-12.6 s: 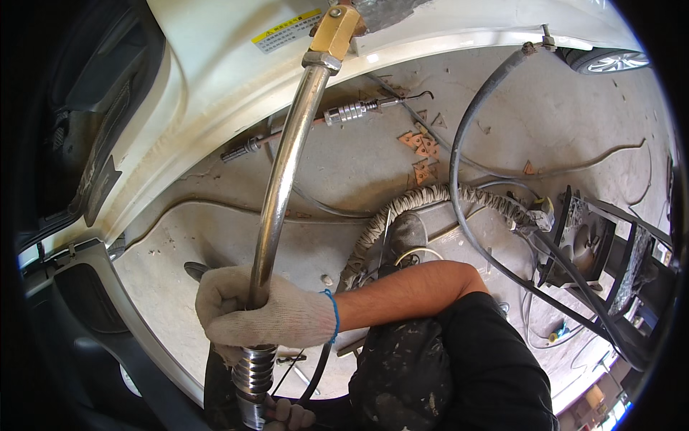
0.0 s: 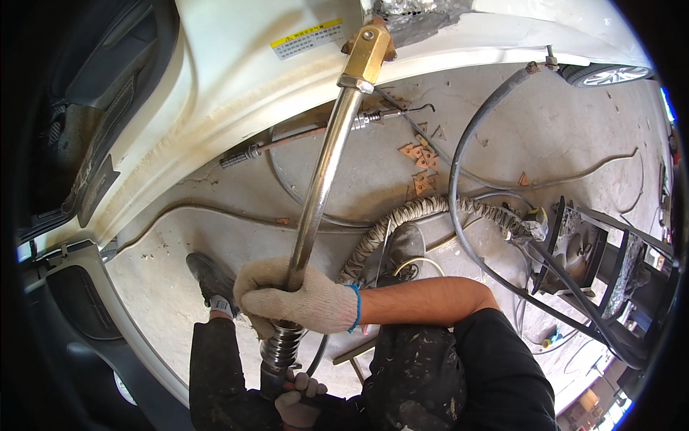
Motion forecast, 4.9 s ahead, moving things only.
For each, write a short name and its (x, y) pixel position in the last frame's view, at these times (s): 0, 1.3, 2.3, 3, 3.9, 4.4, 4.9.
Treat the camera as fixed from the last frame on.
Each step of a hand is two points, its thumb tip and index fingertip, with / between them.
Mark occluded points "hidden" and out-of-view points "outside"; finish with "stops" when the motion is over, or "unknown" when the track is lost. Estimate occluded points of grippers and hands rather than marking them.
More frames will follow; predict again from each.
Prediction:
slide hammer dent puller welding gun with brass tip: (305, 242) (315, 245) (313, 237) (311, 219) (291, 255) (317, 253) (317, 245)
right hand: (248, 304)/(251, 313) (255, 311)/(258, 320) (260, 275)/(263, 287) (259, 253)/(259, 265) (246, 325)/(250, 332) (251, 314)/(251, 323) (253, 307)/(255, 315)

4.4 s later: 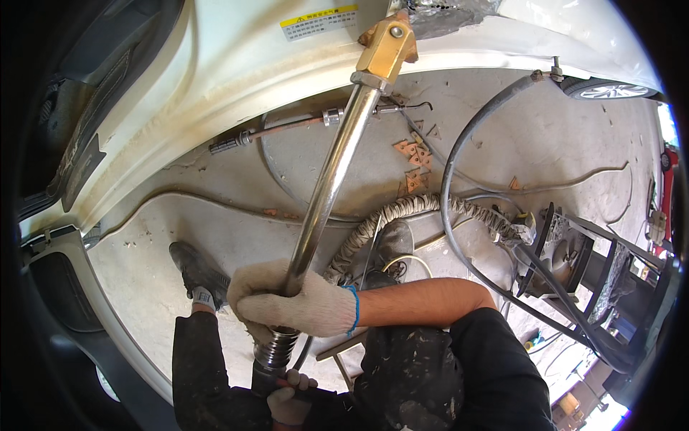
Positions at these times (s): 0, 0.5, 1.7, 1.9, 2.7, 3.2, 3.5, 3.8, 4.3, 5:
slide hammer dent puller welding gun with brass tip: (307, 246) (308, 237) (307, 242) (304, 240) (324, 243) (331, 243) (328, 244) (325, 240) (329, 244) (325, 237)
right hand: (241, 310)/(241, 320) (244, 303)/(245, 311) (250, 291)/(254, 309) (247, 292)/(252, 307) (252, 289)/(252, 304) (250, 290)/(251, 306) (249, 288)/(249, 304) (246, 295)/(248, 310) (261, 306)/(267, 319) (260, 300)/(262, 313)

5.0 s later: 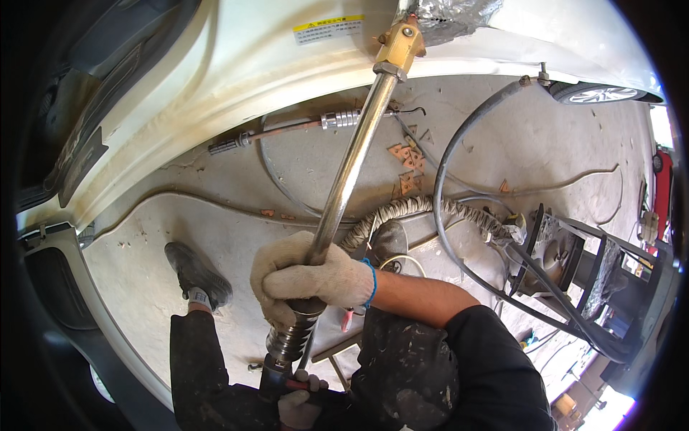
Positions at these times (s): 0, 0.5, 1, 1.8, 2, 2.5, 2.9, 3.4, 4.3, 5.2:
slide hammer dent puller welding gun with brass tip: (325, 235) (329, 219) (323, 229) (314, 233) (299, 232) (328, 241) (326, 233) (322, 223) (316, 188) (325, 187)
left hand: (295, 392)/(288, 366) (292, 389)/(285, 364) (296, 389)/(286, 363) (291, 391)/(281, 365) (296, 388)/(287, 367) (293, 372)/(285, 360) (293, 328)/(284, 325) (284, 308)/(277, 307) (266, 253)/(257, 247) (275, 248)/(257, 241)
right hand: (269, 289)/(269, 304) (277, 255)/(276, 275) (262, 284)/(263, 299) (251, 275)/(253, 290) (253, 270)/(252, 284) (283, 266)/(277, 276) (315, 218)/(307, 219) (320, 206)/(319, 212) (384, 270)/(397, 261) (383, 267)/(402, 258)

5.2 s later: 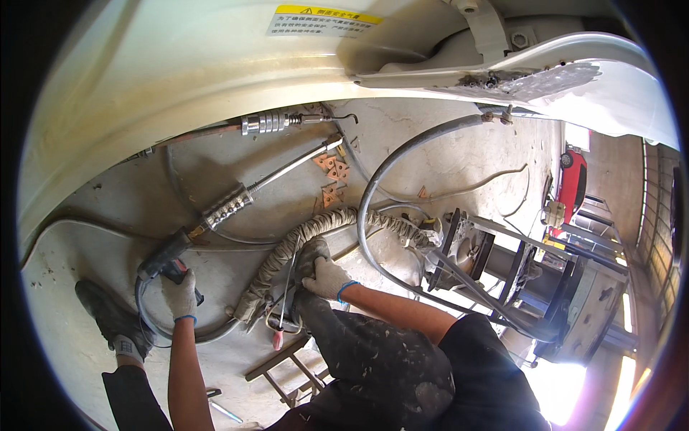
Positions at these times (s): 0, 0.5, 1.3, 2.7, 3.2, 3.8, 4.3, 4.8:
slide hammer dent puller welding gun with brass tip: (239, 198) (231, 198) (219, 203) (228, 165) stops
right hand: (305, 280)/(322, 267) (303, 281)/(318, 265) (301, 282)/(313, 266) (333, 321)/(333, 316) (342, 290)/(338, 286) (398, 336)/(395, 336) (309, 323)/(309, 314) (323, 341)/(329, 337)

